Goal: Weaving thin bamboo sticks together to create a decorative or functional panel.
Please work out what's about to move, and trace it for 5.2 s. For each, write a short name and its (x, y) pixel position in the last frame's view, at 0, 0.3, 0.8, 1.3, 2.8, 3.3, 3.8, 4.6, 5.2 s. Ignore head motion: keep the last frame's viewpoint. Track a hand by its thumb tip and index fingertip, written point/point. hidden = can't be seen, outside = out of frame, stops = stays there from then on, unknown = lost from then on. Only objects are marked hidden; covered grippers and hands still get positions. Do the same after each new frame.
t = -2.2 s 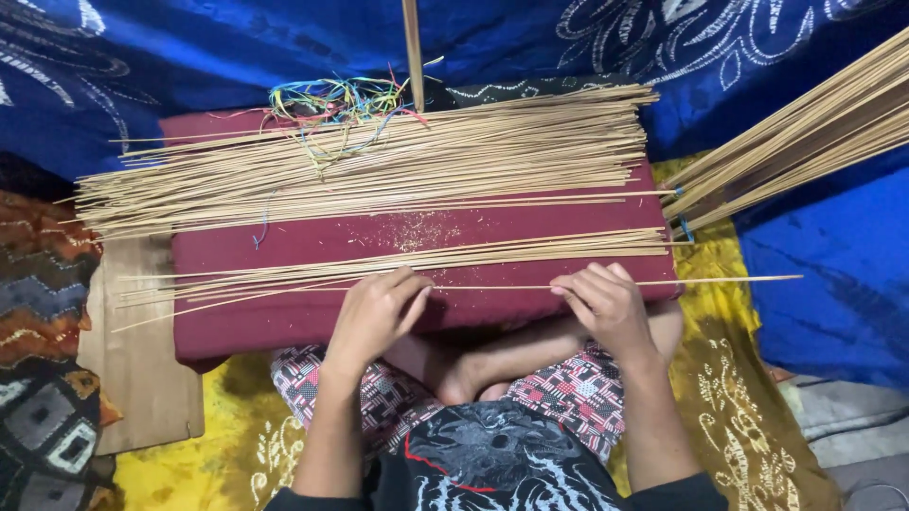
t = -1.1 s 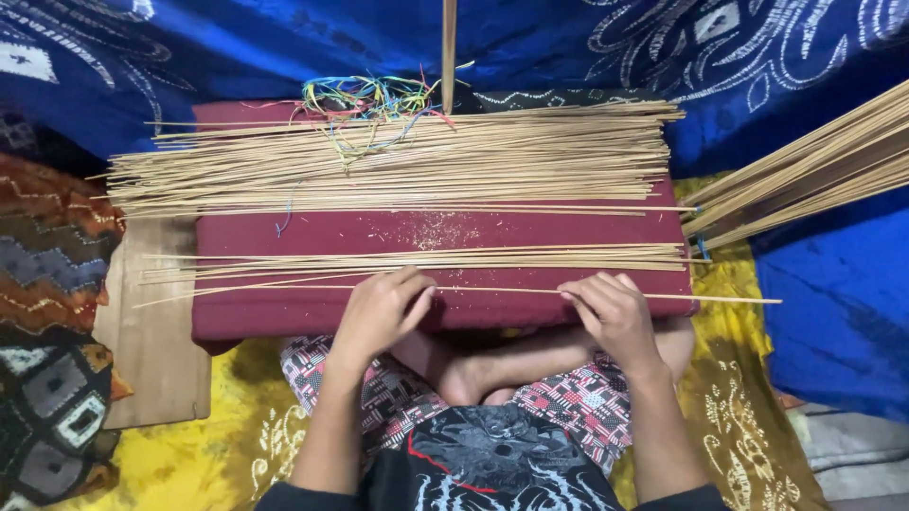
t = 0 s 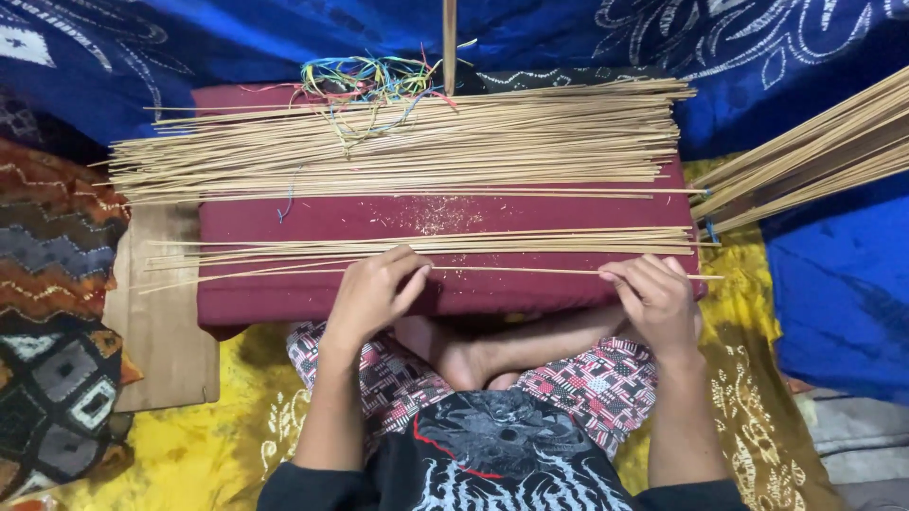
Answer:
thin bamboo stick: (440, 268) (426, 271) (431, 268) (434, 270) (420, 269) (428, 263) (443, 269) (435, 256) hidden
left hand: (423, 273)/(427, 272) (442, 278)/(443, 277) (427, 276)/(429, 273) (414, 277)/(418, 273) (426, 278)/(429, 275) (421, 273)/(425, 271) (411, 275)/(414, 273) (415, 266)/(422, 260) (417, 268)/(412, 243)
right hand: (606, 273)/(603, 273) (585, 277)/(585, 279) (596, 275)/(598, 278) (602, 274)/(601, 276) unknown

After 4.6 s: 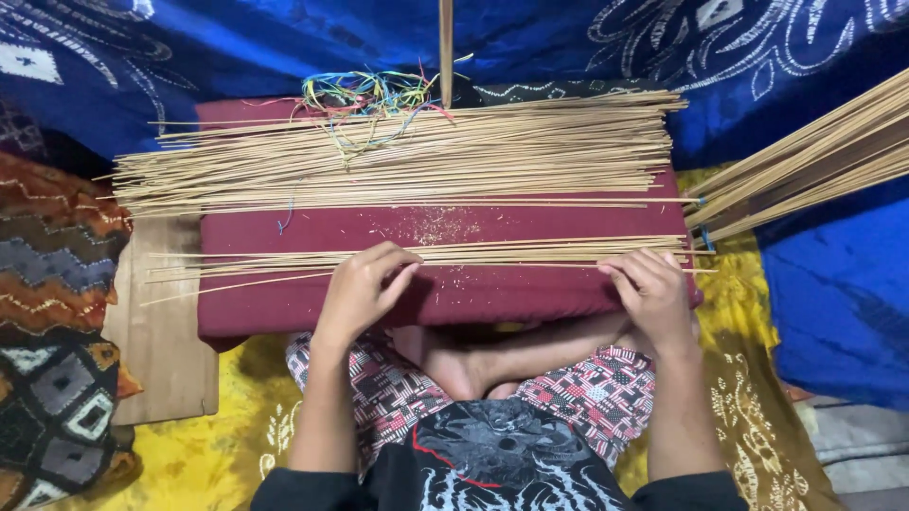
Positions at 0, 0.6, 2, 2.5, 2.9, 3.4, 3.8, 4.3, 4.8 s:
thin bamboo stick: hidden hidden hidden hidden (350, 191) (308, 291) (289, 301) (301, 297) (327, 295)
left hand: (414, 272)/(421, 267) (416, 274)/(411, 250) (391, 203)/(399, 183) (426, 182)/(427, 182) (376, 190)/(379, 192) (455, 294)/(456, 286) (474, 306)/(467, 300) (470, 304)/(462, 300) (487, 311)/(478, 307)
right hand: (600, 268)/(598, 269) (576, 268)/(578, 249) (589, 200)/(587, 188) (565, 178)/(567, 175) (608, 195)/(608, 192) (574, 292)/(568, 289) (551, 304)/(545, 300) (568, 304)/(567, 303) (557, 309)/(556, 310)

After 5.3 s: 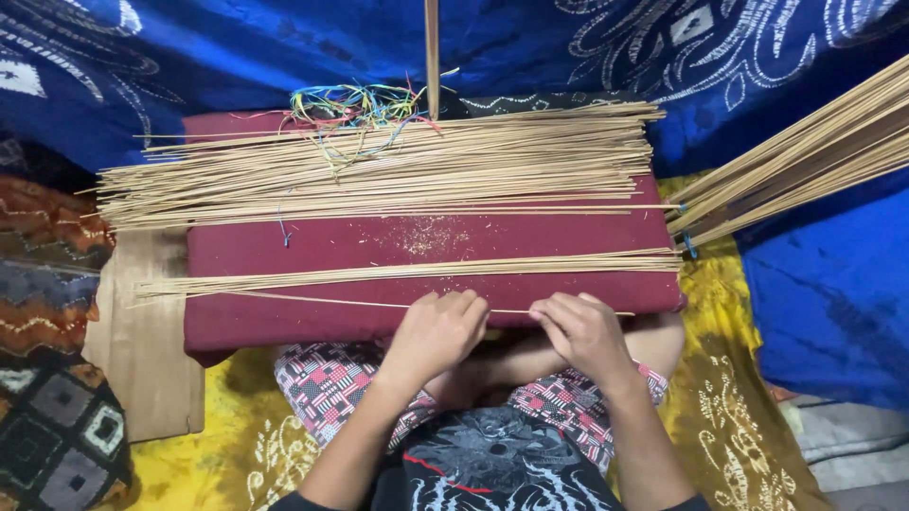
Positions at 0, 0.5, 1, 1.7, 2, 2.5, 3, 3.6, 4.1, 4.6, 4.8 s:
thin bamboo stick: (315, 301) (320, 298) (319, 296) (338, 296) (380, 295) (380, 297) (403, 297) (405, 290) (431, 287) (446, 284) (424, 291)
left hand: (483, 315)/(474, 309) (476, 306)/(468, 303) (478, 302)/(472, 301) (479, 303)/(471, 302) (441, 298)/(435, 295) (461, 303)/(453, 301) (457, 304)/(452, 301) (452, 297)/(447, 290) (433, 292)/(428, 288) (424, 293)/(419, 291) (449, 296)/(441, 296)
right hand: (537, 312)/(535, 313) (542, 303)/(541, 302) (556, 300)/(554, 302) (547, 303)/(542, 301) (583, 299)/(578, 298) (567, 301)/(566, 299) (556, 302)/(556, 300) (569, 295)/(568, 296) (587, 289)/(587, 290) (597, 288)/(596, 290) (574, 291)/(575, 294)

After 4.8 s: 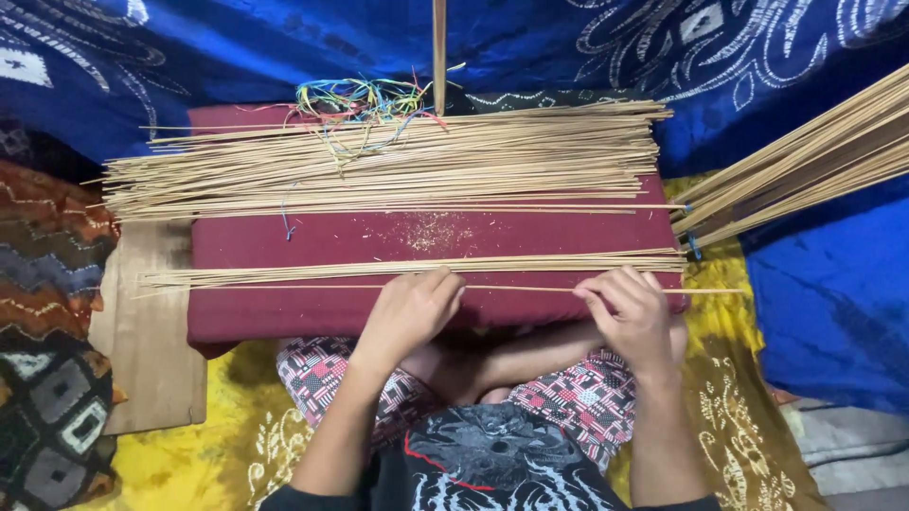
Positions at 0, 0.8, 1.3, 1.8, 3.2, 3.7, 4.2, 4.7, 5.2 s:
thin bamboo stick: (429, 287) (462, 280) (515, 282) (514, 281) (548, 271) (581, 275) (616, 283) (651, 285) (666, 287)
left hand: (455, 292)/(446, 292) (433, 286)/(430, 279) (446, 288)/(445, 281) (447, 282)/(444, 277) (419, 274)/(416, 270) (418, 273)/(420, 269) (440, 283)/(439, 276) stops
right hand: (579, 289)/(581, 292) (587, 284)/(589, 286) (578, 283)/(577, 284) (583, 282)/(581, 282) (605, 276)/(606, 277) (615, 276)/(616, 276) (586, 285)/(586, 282) stops

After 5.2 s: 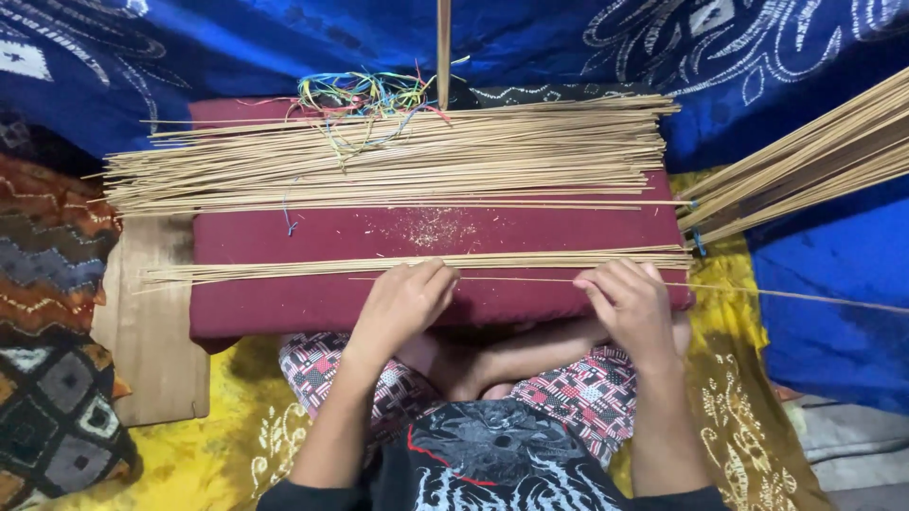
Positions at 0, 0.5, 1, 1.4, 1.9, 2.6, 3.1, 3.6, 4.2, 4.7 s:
thin bamboo stick: (668, 284) (661, 287) (656, 278) (624, 289) (546, 270) (392, 266) (342, 274) (338, 274) (319, 286) (312, 281)
left hand: (446, 279)/(443, 273) (401, 276)/(405, 270) (382, 276)/(388, 265) (380, 287)/(387, 277) (388, 274)/(393, 266) (410, 275)/(414, 269) (439, 286)/(439, 279) (468, 291)/(465, 285) (482, 296)/(476, 293) (480, 294)/(470, 293)
right hand: (581, 278)/(583, 280) (568, 283)/(567, 281) (607, 275)/(603, 276) (613, 289)/(610, 289) (628, 282)/(625, 283) (610, 284)/(606, 283) (601, 290)/(596, 289) (576, 294)/(570, 292) (565, 295)/(561, 291) (566, 295)/(562, 292)

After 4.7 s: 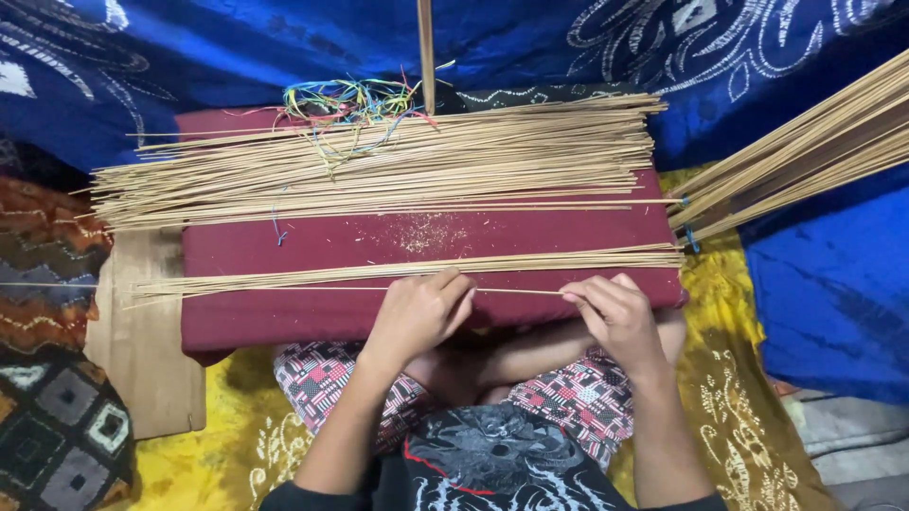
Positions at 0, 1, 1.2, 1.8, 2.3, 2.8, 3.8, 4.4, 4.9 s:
thin bamboo stick: hidden hidden hidden hidden hidden (361, 184) (343, 304) (356, 292) (373, 291)
left hand: (475, 297)/(465, 297) (385, 273)/(386, 272) (381, 272)/(383, 270) (408, 207)/(418, 192) (445, 196)/(448, 191) (436, 190)/(441, 185) (454, 302)/(454, 298) (482, 302)/(473, 302) (464, 299)/(457, 296)
right hand: (562, 296)/(558, 293) (587, 264)/(583, 262) (582, 266)/(579, 261) (571, 191)/(570, 184) (580, 181)/(584, 179) (585, 189)/(590, 186) (594, 297)/(585, 289) (554, 306)/(550, 307) (574, 299)/(568, 301)

